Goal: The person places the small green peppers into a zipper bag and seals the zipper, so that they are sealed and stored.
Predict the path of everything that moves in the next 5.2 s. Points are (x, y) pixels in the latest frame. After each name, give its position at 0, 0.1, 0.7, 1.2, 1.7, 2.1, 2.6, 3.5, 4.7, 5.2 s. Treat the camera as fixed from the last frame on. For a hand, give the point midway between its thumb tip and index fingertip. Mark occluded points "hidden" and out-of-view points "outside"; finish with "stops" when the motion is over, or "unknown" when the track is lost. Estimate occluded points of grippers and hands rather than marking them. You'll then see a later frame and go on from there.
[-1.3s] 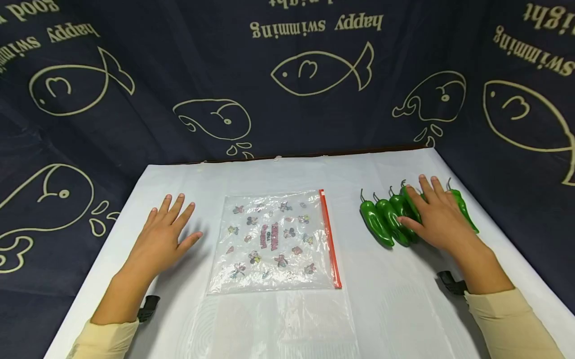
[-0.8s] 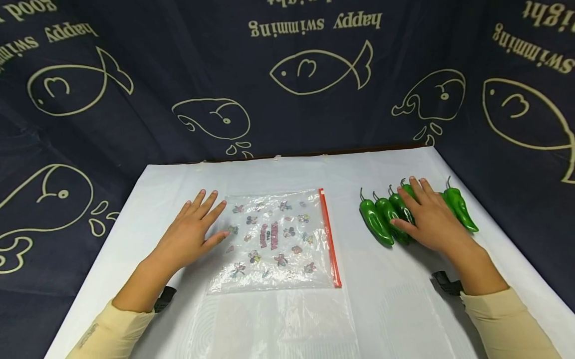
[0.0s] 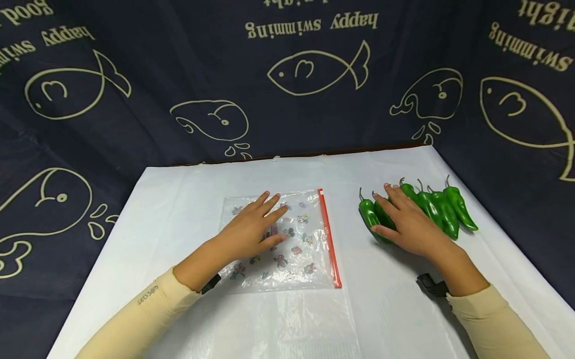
left hand: (287, 223) (294, 226) (329, 234) (340, 232) (331, 233) (327, 233) (325, 237) (322, 237) (288, 215) (298, 219)
right hand: (377, 213) (374, 214) (364, 222) (362, 222) (358, 225) (341, 229) (330, 233) stops

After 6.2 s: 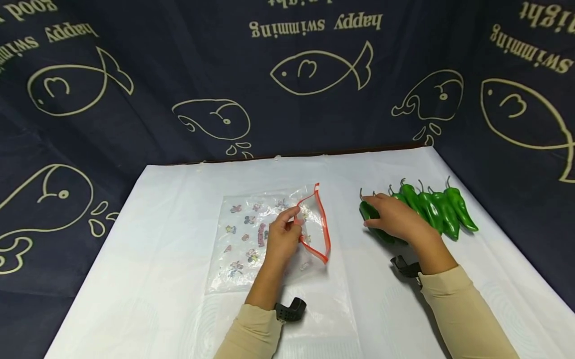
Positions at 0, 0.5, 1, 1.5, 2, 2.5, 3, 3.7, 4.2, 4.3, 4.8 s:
small green pepper: (372, 218) (370, 218) (369, 216) (364, 215) (350, 211) (333, 213) (320, 224) (315, 229) (314, 230) (315, 230) (308, 228)
right hand: (366, 211) (366, 211) (367, 211) (361, 208) (349, 198) (335, 200) (320, 211) (316, 219) (319, 219) (320, 219) (315, 221)

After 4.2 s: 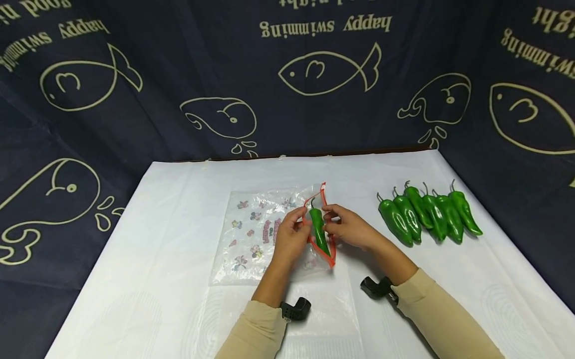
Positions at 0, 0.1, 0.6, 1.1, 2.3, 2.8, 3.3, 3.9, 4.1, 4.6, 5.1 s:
small green pepper: (319, 229) (320, 229) (313, 228) (310, 231) (305, 240) stops
small green pepper: (394, 221) (394, 221) (394, 221) (394, 221) (394, 221) (394, 221) (393, 219) (390, 221) (390, 221) (387, 220) (381, 221)
right hand: (324, 219) (325, 219) (320, 221) (316, 223) (356, 205) (382, 207) (390, 210) (387, 209) (387, 210) (384, 212) (379, 210)

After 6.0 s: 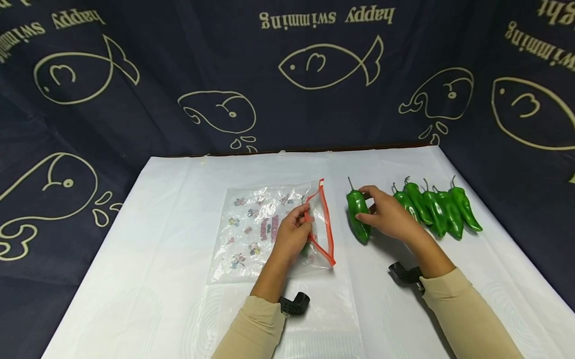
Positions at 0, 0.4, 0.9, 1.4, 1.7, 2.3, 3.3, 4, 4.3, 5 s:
small green pepper: (358, 215) (341, 216) (327, 224) (323, 228) (322, 227) (318, 226) (308, 232) stops
right hand: (359, 204) (344, 205) (329, 213) (324, 215) (328, 212) (326, 216) (333, 211) (390, 198) (404, 198) (403, 203)

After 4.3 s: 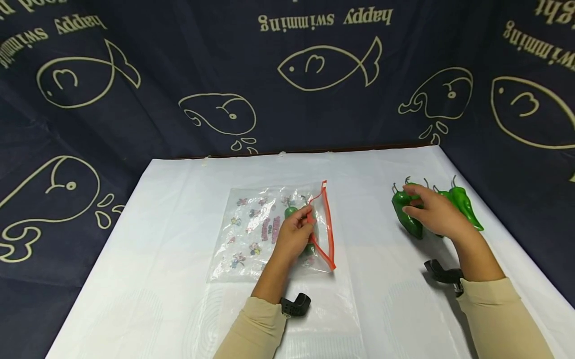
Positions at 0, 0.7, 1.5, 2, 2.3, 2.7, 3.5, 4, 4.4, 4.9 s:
small green pepper: (406, 214) (403, 213) (396, 212) (393, 210) (392, 208) (393, 208) (391, 206) (387, 208) (376, 211) (361, 218)
right hand: (404, 198) (404, 203) (395, 203) (392, 202) (392, 200) (393, 199) (392, 194) (387, 195) (379, 196) (362, 205)

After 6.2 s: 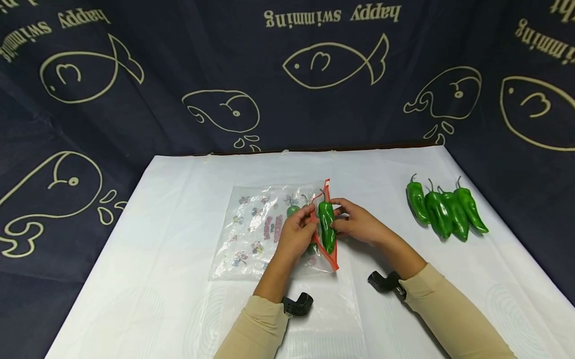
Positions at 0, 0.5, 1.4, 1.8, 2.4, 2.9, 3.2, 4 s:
small green pepper: (327, 225) (325, 224) (310, 222) stops
right hand: (330, 214) (331, 213) (325, 214) (337, 207) (394, 186) (411, 186) stops

